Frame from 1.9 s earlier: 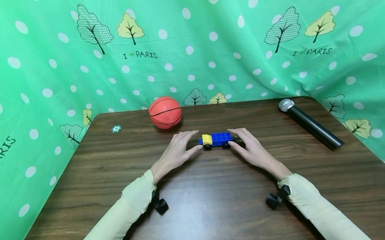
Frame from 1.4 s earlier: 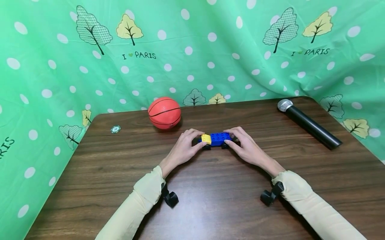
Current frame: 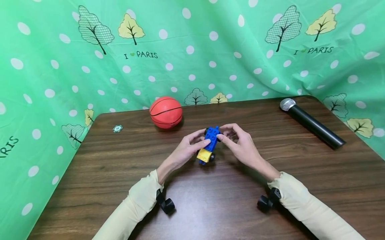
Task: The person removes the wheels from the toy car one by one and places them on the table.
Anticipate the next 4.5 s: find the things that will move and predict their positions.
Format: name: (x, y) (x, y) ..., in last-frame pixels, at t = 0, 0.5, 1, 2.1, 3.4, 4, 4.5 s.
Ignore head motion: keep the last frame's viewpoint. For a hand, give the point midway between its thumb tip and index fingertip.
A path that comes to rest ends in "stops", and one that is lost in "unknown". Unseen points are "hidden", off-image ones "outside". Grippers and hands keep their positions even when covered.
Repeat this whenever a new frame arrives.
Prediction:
black toy wheel: (218, 139) (218, 134) hidden hidden (224, 127) (226, 124) (227, 125)
black toy wheel: (212, 157) (219, 155) (220, 156) (217, 160) (213, 160) stops
black toy wheel: hidden (203, 154) (205, 158) (201, 160) (197, 161) stops
black toy wheel: (206, 132) (203, 133) (201, 136) (201, 138) (197, 138) stops
right hand: (226, 132) (222, 130) (219, 131) (219, 136) (228, 128) (231, 124) (232, 125)

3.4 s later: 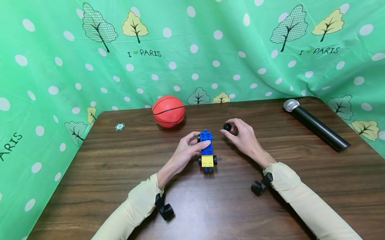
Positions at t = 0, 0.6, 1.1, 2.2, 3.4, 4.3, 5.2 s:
blue and yellow toy car: (207, 150) (207, 150) (207, 149) (205, 148) (206, 141) (206, 134) (207, 138)
black toy wheel: (215, 160) (215, 160) (215, 159) (214, 158) (216, 151) (215, 145) hidden
black toy wheel: (200, 161) (199, 161) (199, 160) (199, 158) (200, 151) (200, 145) (200, 149)
black toy wheel: (199, 138) (199, 138) (199, 138) (197, 136) (198, 130) (198, 124) (201, 127)
right hand: (230, 128) (234, 124) (235, 125) (235, 127) (220, 147) (219, 142) (220, 146)

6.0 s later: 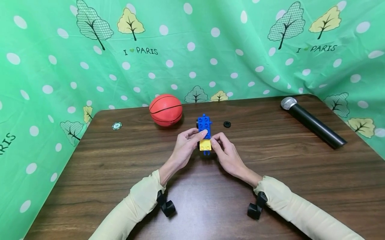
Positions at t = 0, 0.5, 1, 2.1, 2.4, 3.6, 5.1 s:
black toy wheel: hidden hidden (212, 143) (230, 132) (235, 126) stops
black toy wheel: (198, 145) (196, 146) (194, 146) (192, 146) (193, 146) (193, 146) (206, 127)
black toy wheel: (197, 123) (198, 125) (194, 124) (192, 124) (192, 125) (193, 126) (209, 149)
right hand: (217, 142) (218, 145) (216, 144) (235, 132) (241, 126) (242, 123) (211, 148)

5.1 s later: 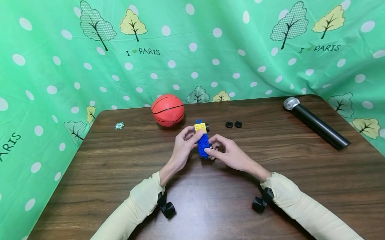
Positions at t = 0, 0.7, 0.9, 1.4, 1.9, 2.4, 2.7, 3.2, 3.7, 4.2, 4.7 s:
blue and yellow toy car: (203, 140) (202, 144) (202, 145) (202, 145) (203, 145) (203, 146) (203, 147) (204, 147) (204, 148) (200, 145) (199, 145)
black toy wheel: (208, 127) (210, 134) hidden hidden hidden hidden hidden hidden hidden (213, 134) (220, 132)
black toy wheel: (211, 149) (210, 156) (209, 157) (210, 157) (211, 157) (211, 159) (211, 160) (212, 159) (211, 161) (208, 157) (207, 156)
left hand: (207, 130) (210, 133) (211, 133) (211, 132) (211, 132) (212, 135) (212, 135) (212, 135) (213, 136) (208, 133) (207, 133)
right hand: (212, 148) (218, 133) (217, 130) (215, 133) (216, 132) (216, 135) (216, 136) (217, 135) (217, 138) (216, 133) (225, 131)

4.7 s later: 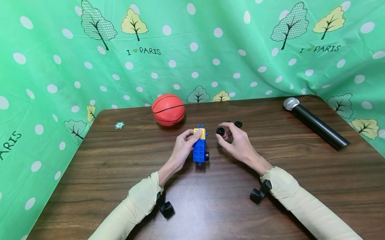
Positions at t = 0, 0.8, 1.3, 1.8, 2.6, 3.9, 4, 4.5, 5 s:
blue and yellow toy car: (199, 145) (199, 144) (199, 145) (200, 145) (200, 145) (202, 143) (202, 143) (203, 138) (203, 133)
black toy wheel: (221, 131) (237, 126) (246, 122) stops
black toy wheel: (207, 156) (207, 155) (207, 155) (208, 156) (208, 155) (210, 153) (211, 153) (212, 149) (211, 145)
right hand: (225, 131) (242, 126) (252, 122) (255, 121) (254, 122) (230, 137) (222, 143) (217, 144) (217, 140)

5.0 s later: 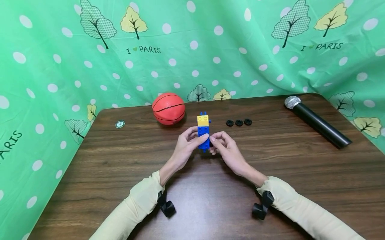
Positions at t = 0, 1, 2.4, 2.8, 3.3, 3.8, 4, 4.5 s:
black toy wheel: (212, 144) hidden (219, 137) (224, 135) (236, 130) (251, 124) (256, 122) (259, 120)
right hand: (217, 139) (218, 142) (222, 137) (229, 135) (241, 130) (257, 124) (262, 122) (265, 119)

